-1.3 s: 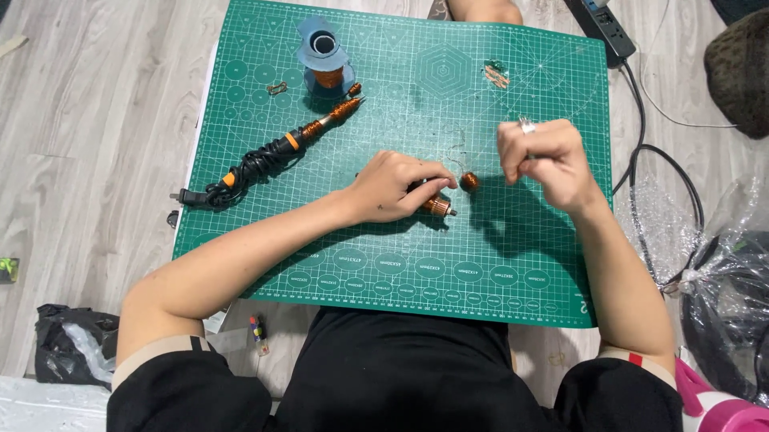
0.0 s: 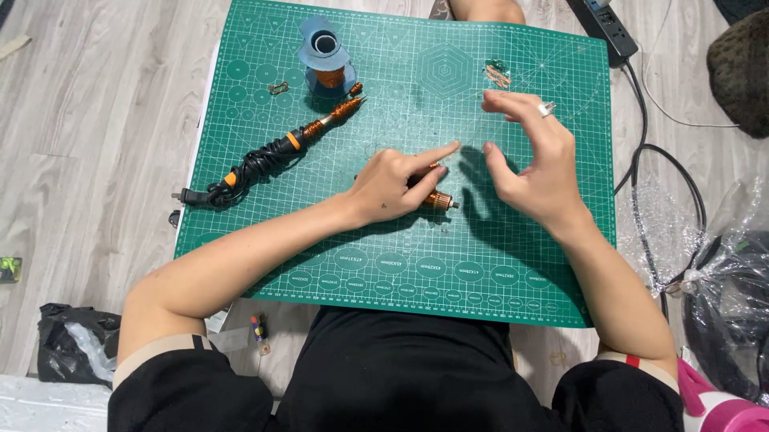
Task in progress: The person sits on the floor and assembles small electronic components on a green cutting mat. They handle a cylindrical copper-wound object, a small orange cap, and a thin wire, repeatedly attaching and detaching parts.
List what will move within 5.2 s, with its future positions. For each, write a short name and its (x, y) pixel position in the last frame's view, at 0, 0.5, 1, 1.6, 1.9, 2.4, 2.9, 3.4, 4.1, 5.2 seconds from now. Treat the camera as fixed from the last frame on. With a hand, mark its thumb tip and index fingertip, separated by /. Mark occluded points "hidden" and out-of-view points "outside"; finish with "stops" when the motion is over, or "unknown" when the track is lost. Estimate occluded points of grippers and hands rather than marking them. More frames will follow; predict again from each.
cylindrical copper-wound motor rotor: (430, 198) (431, 198) (430, 199) (426, 221) (426, 226) (426, 227) (425, 203) (431, 200) (426, 134) (447, 153)
small orange copper cap: hidden (457, 151) (530, 158) (523, 156) (523, 156) (523, 156) hidden hidden hidden hidden
left hand: (435, 166)/(457, 153) (435, 171)/(455, 137) (429, 174)/(440, 166) (436, 202)/(441, 207) (434, 211)/(441, 211) (437, 212)/(438, 213) (434, 175)/(439, 174) (439, 185)/(451, 160) (437, 147)/(441, 118) (443, 165)/(455, 137)
right hand: (487, 140)/(484, 101) (534, 107)/(529, 100) (538, 91)/(525, 92) (525, 96)/(511, 68) (527, 93)/(510, 69) (530, 91)/(515, 68) (466, 163)/(442, 135) (465, 141)/(459, 147) (459, 133)/(453, 140) (465, 147)/(463, 143)

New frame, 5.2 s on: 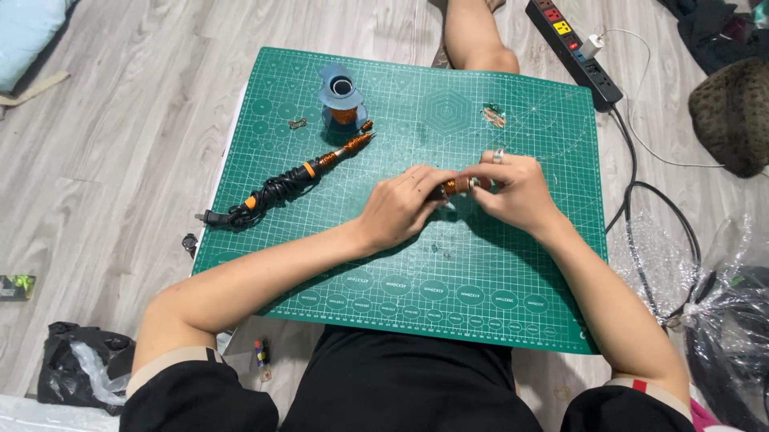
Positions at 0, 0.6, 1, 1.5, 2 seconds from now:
cylindrical copper-wound motor rotor: (448, 187) (439, 193) (454, 210) (441, 180) (447, 190)
left hand: (445, 198)/(455, 173) (438, 201)/(447, 183) (447, 209)/(463, 190) (441, 192)/(445, 167) (444, 201)/(450, 176)

